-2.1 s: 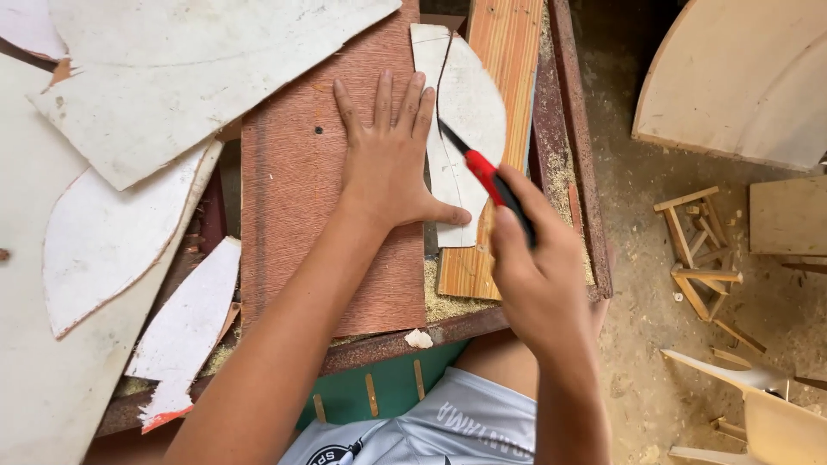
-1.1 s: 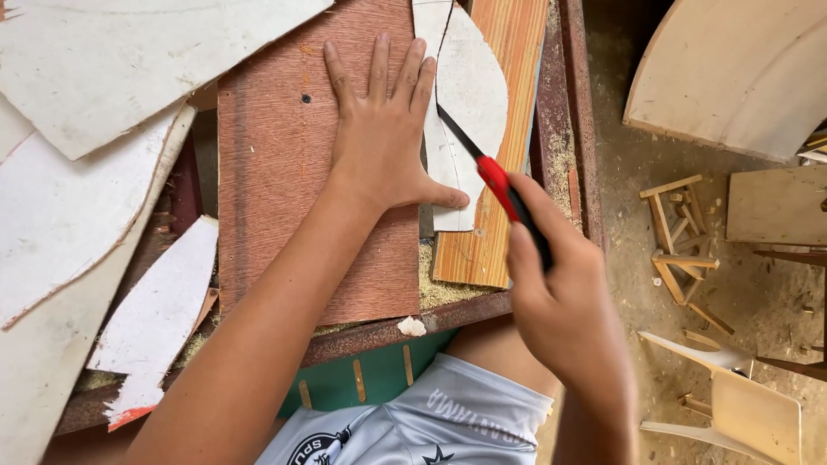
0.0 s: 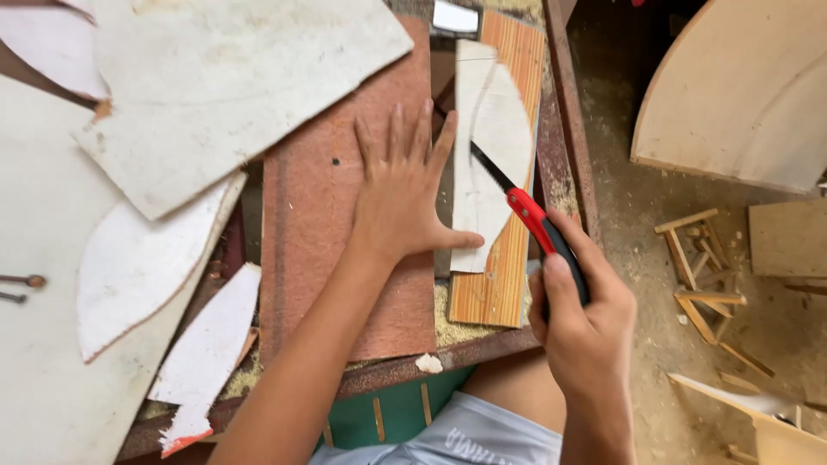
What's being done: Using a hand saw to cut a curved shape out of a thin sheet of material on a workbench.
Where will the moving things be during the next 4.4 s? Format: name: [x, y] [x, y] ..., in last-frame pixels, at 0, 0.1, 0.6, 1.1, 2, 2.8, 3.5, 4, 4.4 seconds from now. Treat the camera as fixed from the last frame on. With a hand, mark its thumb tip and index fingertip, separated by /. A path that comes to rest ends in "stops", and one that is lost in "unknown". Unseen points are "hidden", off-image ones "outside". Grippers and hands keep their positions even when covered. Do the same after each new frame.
red and black hand saw: [522, 204] [520, 206] [506, 224] [491, 216] [793, 345] [591, 149] [512, 231] [488, 223] [520, 222]
white curved plywood piece with saw cut: [488, 152] [489, 147] [472, 168] [474, 173] [477, 173] [477, 171] stops
left hand: [488, 246]/[456, 113] [485, 246]/[459, 111] [481, 245]/[440, 127] [482, 252]/[442, 129] [487, 243]/[454, 126] [487, 209]/[461, 135] [452, 181]/[456, 117] [447, 199]/[454, 128] [465, 234]/[453, 134]
right hand: [554, 257]/[552, 212] [547, 265]/[551, 216] [536, 286]/[535, 225] [516, 269]/[511, 225] [783, 281]/[769, 307] [558, 172]/[539, 205] [504, 270]/[507, 261] [481, 263]/[485, 248] [516, 273]/[516, 248]

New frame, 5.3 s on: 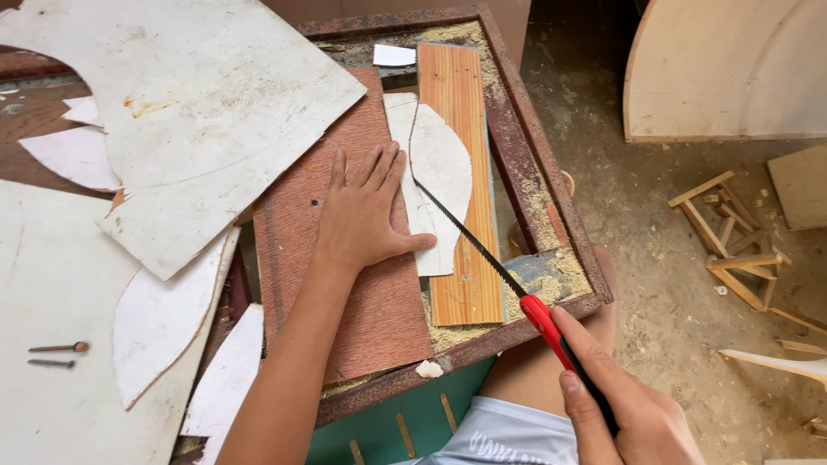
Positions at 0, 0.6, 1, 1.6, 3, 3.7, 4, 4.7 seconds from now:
red and black hand saw: [534, 310] [498, 298] [546, 304] [532, 296] [506, 296] [470, 250] [451, 236] [421, 215]
white curved plywood piece with saw cut: [435, 181] [438, 183] [442, 185] [438, 182] [437, 185] [435, 196] [438, 198] [434, 174]
left hand: [438, 241]/[404, 152] [440, 243]/[404, 154] [439, 217]/[399, 137] [443, 240]/[407, 158] [440, 241]/[410, 161] [439, 239]/[405, 159] [439, 240]/[406, 161] [442, 231]/[406, 156]
right hand: [573, 382]/[556, 311] [530, 364]/[510, 292] [586, 361]/[569, 302] [572, 355]/[555, 299] [556, 379]/[543, 306] [506, 303]/[495, 252] [478, 279]/[466, 236] [429, 261]/[434, 220]

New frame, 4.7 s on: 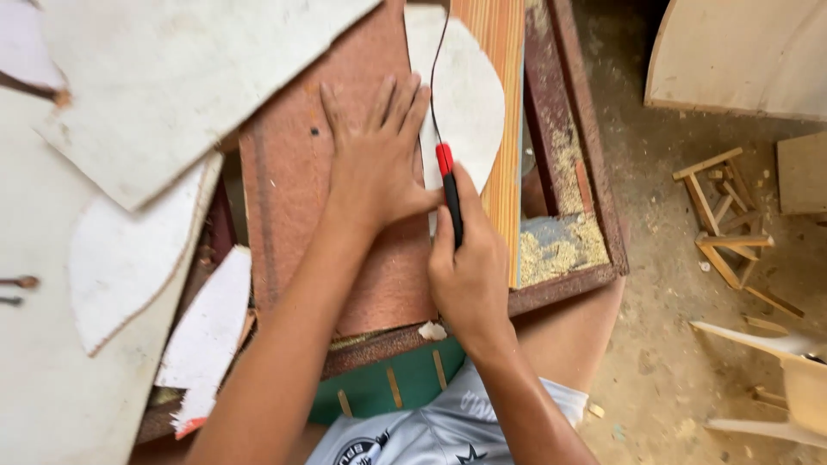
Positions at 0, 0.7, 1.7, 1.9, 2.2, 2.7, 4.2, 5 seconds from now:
red and black hand saw: [445, 158] [499, 228] outside outside [545, 206] [515, 86] [631, 120] [585, 337]
white curved plywood piece with saw cut: [460, 110] [525, 129] [538, 168] [413, 123] [388, 131] [372, 136] [456, 144] [460, 146]
left hand: [461, 179]/[428, 83] [467, 145]/[458, 169] [471, 210]/[447, 222] [361, 160]/[353, 180] [374, 139]/[376, 154] [355, 149]/[363, 162] [467, 225]/[420, 107] [448, 183]/[423, 105]
right hand: [448, 213]/[458, 165] [501, 313]/[521, 262] outside outside [517, 247]/[536, 240] [442, 147]/[539, 90] [633, 191]/[611, 191] [631, 402]/[614, 347]

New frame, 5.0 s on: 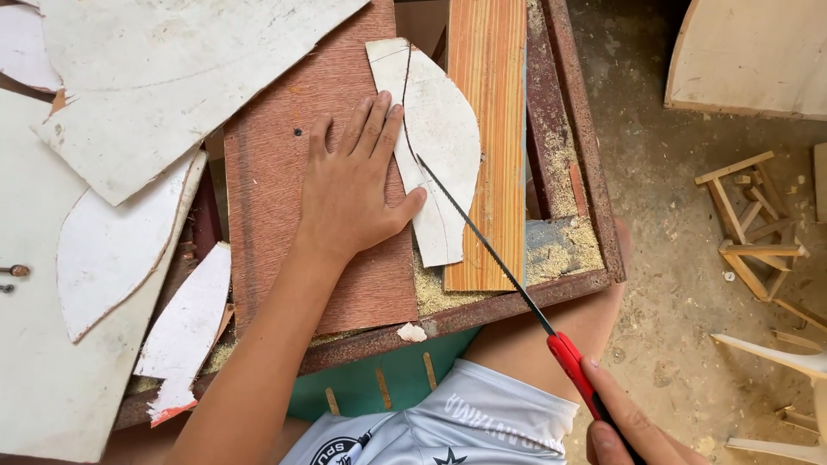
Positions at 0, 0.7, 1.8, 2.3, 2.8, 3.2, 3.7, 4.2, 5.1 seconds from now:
red and black hand saw: [563, 349] [545, 352] [531, 345] [501, 333] [479, 296] [451, 262] [466, 240] [461, 184] [524, 301]
left hand: [424, 186]/[399, 108] [420, 186]/[405, 106] [427, 192]/[405, 99] [428, 193]/[404, 101] [430, 194]/[404, 101] [434, 198]/[406, 100] stops
right hand: [608, 419]/[593, 360] [591, 435]/[570, 371] [574, 445]/[556, 360] [528, 413]/[518, 330] [505, 378]/[500, 297] [466, 331]/[462, 258] [487, 296]/[489, 240] [496, 226]/[478, 217] unknown

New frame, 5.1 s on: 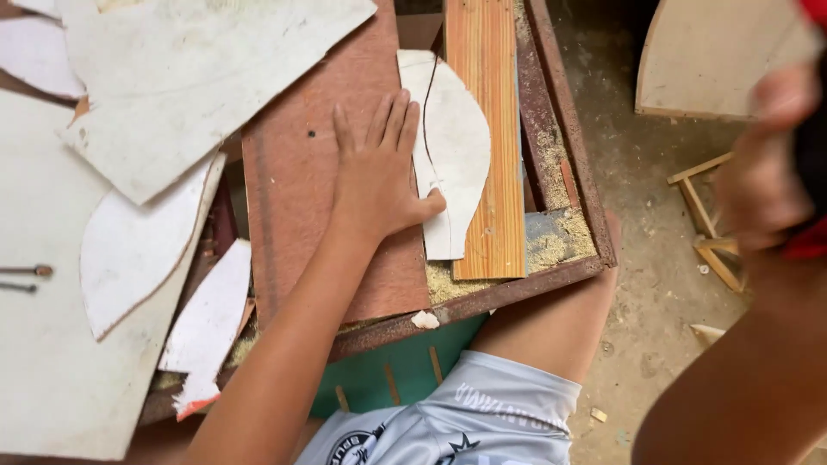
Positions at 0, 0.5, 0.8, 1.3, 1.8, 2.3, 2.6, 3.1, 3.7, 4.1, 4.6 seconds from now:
red and black hand saw: [541, 273] [564, 323] [567, 339] [539, 327] [513, 294] [564, 322] [531, 305] [533, 302] [510, 265] [503, 260] [436, 181]
white curved plywood piece with saw cut: [448, 151] [455, 147] [453, 148] [454, 149] [455, 148] [475, 159] [459, 158] [452, 161] [455, 159] [455, 168] [453, 155]
left hand: [445, 191]/[414, 100] [454, 189]/[421, 95] [451, 187]/[419, 95] [449, 187]/[418, 96] [448, 189]/[417, 96] [449, 179]/[427, 85] [466, 210]/[431, 105] [463, 238]/[423, 114] [465, 237]/[422, 113] [461, 235]/[422, 115] [463, 226]/[420, 111]

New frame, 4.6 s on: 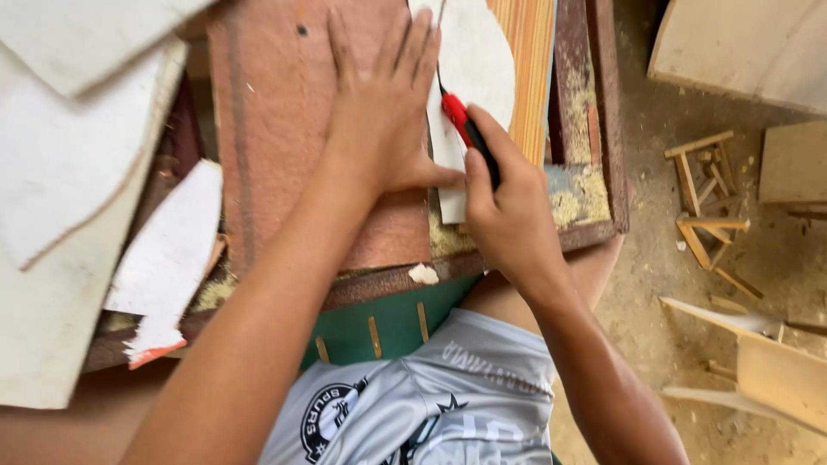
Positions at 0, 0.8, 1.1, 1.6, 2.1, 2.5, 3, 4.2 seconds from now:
red and black hand saw: [454, 110] [517, 170] [561, 178] [665, 147] [679, 157] [689, 164] [575, 264] [559, 264]
white curved plywood piece with saw cut: [472, 84] [545, 103] [584, 118] [640, 74] [495, 97] [460, 56] [455, 53] [459, 66]
left hand: [474, 172]/[437, 23] [500, 49]/[478, 88] [544, 73]/[518, 105] [584, 104]/[539, 130] [462, 69]/[466, 90] [428, 41]/[416, 59] [451, 138]/[432, 17] [468, 155]/[445, 32]
right hand: [474, 154]/[468, 104] [526, 249]/[539, 197] [598, 251]/[592, 201] [738, 240]/[704, 178] unknown

